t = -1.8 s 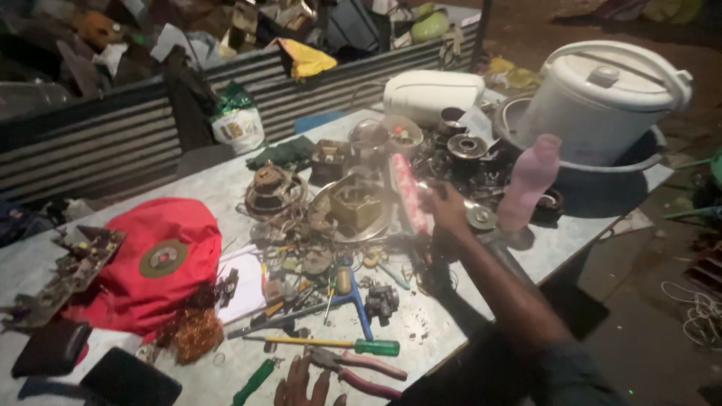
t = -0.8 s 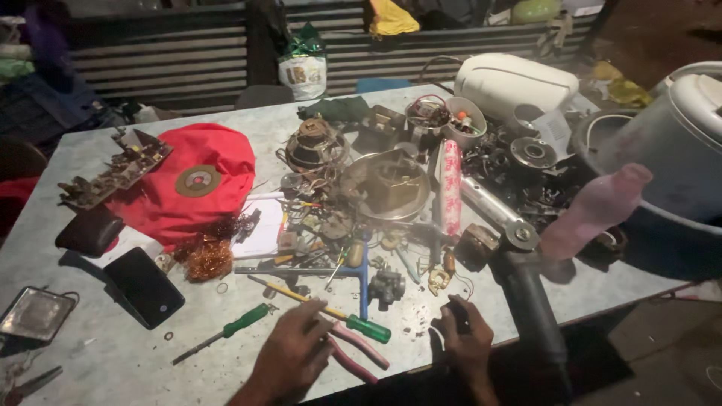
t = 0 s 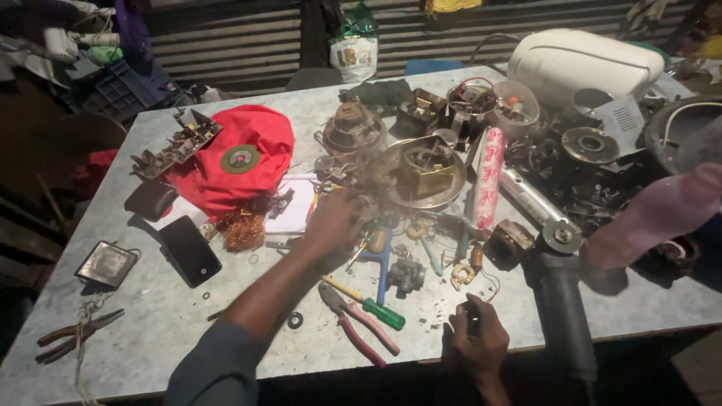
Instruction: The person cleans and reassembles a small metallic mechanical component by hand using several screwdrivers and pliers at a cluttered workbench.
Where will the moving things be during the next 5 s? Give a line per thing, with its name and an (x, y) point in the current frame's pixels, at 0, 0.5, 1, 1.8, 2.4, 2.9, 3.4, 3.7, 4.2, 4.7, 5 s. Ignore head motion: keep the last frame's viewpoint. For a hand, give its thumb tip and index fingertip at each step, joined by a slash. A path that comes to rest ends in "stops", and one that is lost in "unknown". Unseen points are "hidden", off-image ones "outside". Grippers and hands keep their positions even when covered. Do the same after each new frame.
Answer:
grey metal mechanical component: (406, 276) (406, 276) (406, 276) (406, 276) (406, 276) (406, 276) (406, 276) (406, 276) (406, 276) (410, 281) (365, 275)
round metal disc part: (364, 210) (368, 206) (344, 210) (302, 256) (303, 264) (328, 201) stops
left hand: (363, 222)/(363, 205) (374, 217)/(362, 209) (328, 200)/(332, 199) (296, 266)/(304, 265) (290, 272)/(300, 267) (325, 192)/(325, 188) (294, 212)/(301, 191) (296, 319)/(287, 258) (309, 339)/(300, 300) (305, 343)/(301, 316) (317, 305)/(319, 263)
right hand: (457, 309)/(469, 296) (455, 308)/(470, 294) (457, 307)/(468, 294) (447, 307)/(452, 295) (445, 300)/(455, 287) (464, 298)/(476, 286) (464, 299)/(474, 287) (460, 300)/(472, 290) (420, 300)/(437, 277) (406, 293)/(408, 258) (357, 291)/(383, 249)

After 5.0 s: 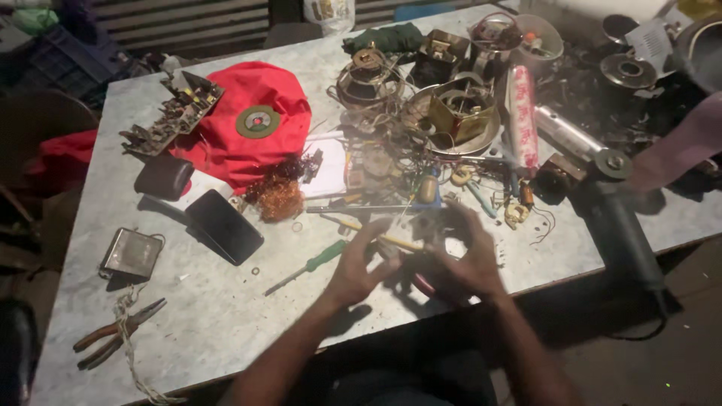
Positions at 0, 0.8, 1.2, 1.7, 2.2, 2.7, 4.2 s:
grey metal mechanical component: (430, 231) (397, 245) (388, 247) (386, 243) (384, 241) (380, 239) (377, 237)
left hand: (397, 265)/(386, 225) (401, 265)/(398, 228) (394, 258)/(393, 233) (396, 261)/(386, 230) (403, 261)/(387, 237) (392, 249)/(378, 229) (395, 254)/(387, 229)
right hand: (429, 247)/(450, 202) (422, 260)/(423, 240) (415, 265)/(416, 249) (416, 268)/(418, 252) (422, 272)/(423, 256) (505, 224)/(516, 204) (510, 166)/(506, 170)

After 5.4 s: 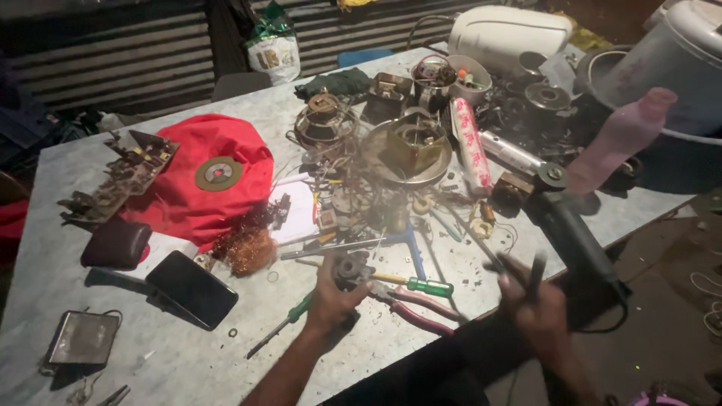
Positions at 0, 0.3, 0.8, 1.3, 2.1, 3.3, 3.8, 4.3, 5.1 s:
grey metal mechanical component: (351, 270) (345, 273) (335, 270) (335, 271) (337, 273) (338, 273) (338, 275) (333, 270) (329, 271)
T-handle socket wrench with dark blue-grey grip: (479, 245) (453, 323) (424, 329) (425, 327) (429, 326) (436, 330) (435, 328) (425, 333) (419, 333)
left hand: (373, 286)/(360, 258) (370, 283)/(354, 259) (351, 276)/(340, 254) (354, 278)/(341, 258) (353, 280)/(345, 255) (351, 282)/(343, 259) (352, 283)/(342, 261) (343, 281)/(337, 258) (345, 276)/(337, 249)
right hand: (504, 279)/(496, 258) (515, 383)/(503, 352) (491, 391)/(482, 366) (483, 377)/(470, 358) (502, 365)/(478, 349) (511, 383)/(499, 365) (505, 383)/(487, 354) (475, 399)/(469, 360) (466, 390)/(458, 378)

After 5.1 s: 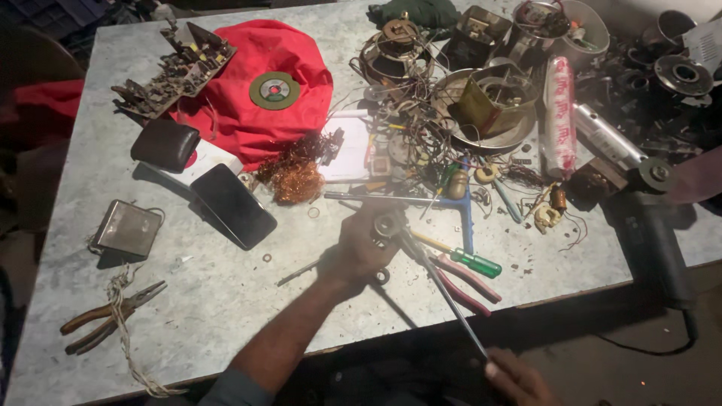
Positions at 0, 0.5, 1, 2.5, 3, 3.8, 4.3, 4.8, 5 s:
grey metal mechanical component: (387, 226) (395, 238) (400, 255) (404, 226) (403, 241) (404, 247) (400, 242) (404, 244) (405, 246)
T-handle socket wrench with dark blue-grey grip: (453, 307) (460, 308) (452, 310) (513, 164) (507, 182) stops
left hand: (402, 235)/(401, 205) (409, 245)/(406, 218) (410, 255)/(408, 244) (422, 248)/(408, 216) (419, 261)/(402, 216) (416, 262)/(405, 221) (412, 258)/(400, 214) (416, 262)/(404, 220) (418, 262)/(407, 222)
right hand: (487, 374)/(480, 359) (489, 365)/(494, 352) (479, 359)/(471, 350) (529, 182)/(525, 185) (436, 234)/(432, 229) (425, 240)/(421, 236) (422, 236)/(419, 237) (423, 242)/(422, 240) (424, 237)/(421, 236)

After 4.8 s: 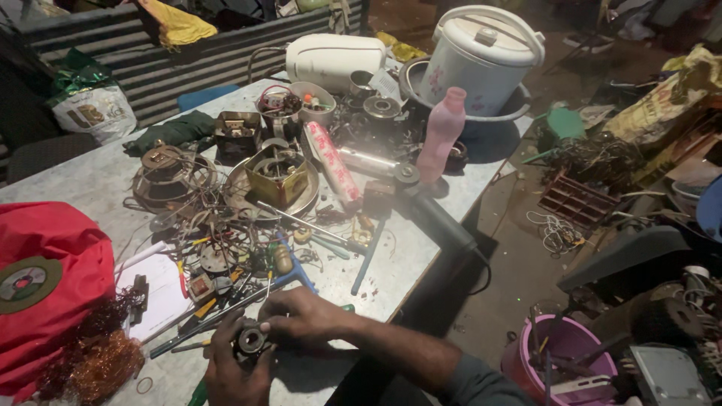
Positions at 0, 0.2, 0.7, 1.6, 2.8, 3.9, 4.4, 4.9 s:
grey metal mechanical component: (252, 341) (254, 342) (251, 340) (248, 339) (239, 341) (216, 336) (231, 344) (239, 345)
small metal bolt: hidden hidden hidden hidden (258, 327) (257, 311) stops
left hand: (274, 347)/(238, 319) (275, 345)/(241, 319) (274, 345)/(239, 318) (261, 346)/(234, 323) (256, 353)/(234, 318) (234, 341)/(219, 321) (252, 358)/(232, 325) (261, 352)/(229, 326)
right hand: (266, 327)/(266, 324) (265, 321)/(265, 322) (264, 322)/(263, 324) (261, 328)/(263, 324) (259, 327)/(249, 309) (283, 271)/(278, 263) (253, 348)/(236, 326) (254, 358)/(235, 329)

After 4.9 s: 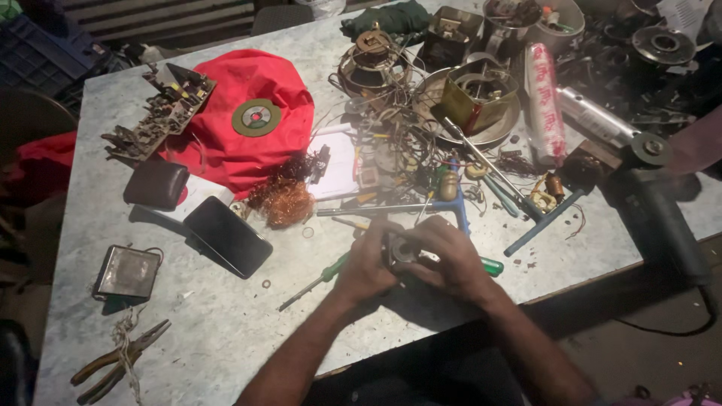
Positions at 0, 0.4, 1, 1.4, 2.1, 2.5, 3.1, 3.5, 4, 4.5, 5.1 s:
grey metal mechanical component: (402, 249) (402, 254) (400, 250) (396, 251) (345, 217) (313, 210) (293, 205) (328, 214) (354, 224) (355, 225) (363, 232)
green-handled screwdriver with grey shaft: (322, 279) (322, 279) (322, 279) (322, 279) (322, 279) (322, 279) (325, 272) (400, 257) (408, 273) (394, 273) (387, 272)
left hand: (417, 265)/(399, 229) (393, 271)/(399, 232) (407, 270)/(401, 231) (410, 277)/(402, 233) (366, 227)/(361, 202) (295, 195)/(313, 186) (260, 189)/(283, 182) (311, 199)/(326, 186) (336, 208)/(360, 208) (335, 213)/(346, 209) (346, 223)/(356, 211)
right hand: (409, 267)/(405, 234) (409, 271)/(399, 242) (405, 268)/(414, 246) (422, 247)/(426, 243) (454, 290)/(468, 266) (469, 266)/(459, 249) (347, 262)/(344, 256) (431, 269)/(426, 252) (413, 282)/(405, 259) (409, 287)/(402, 263) (391, 284)/(390, 249)

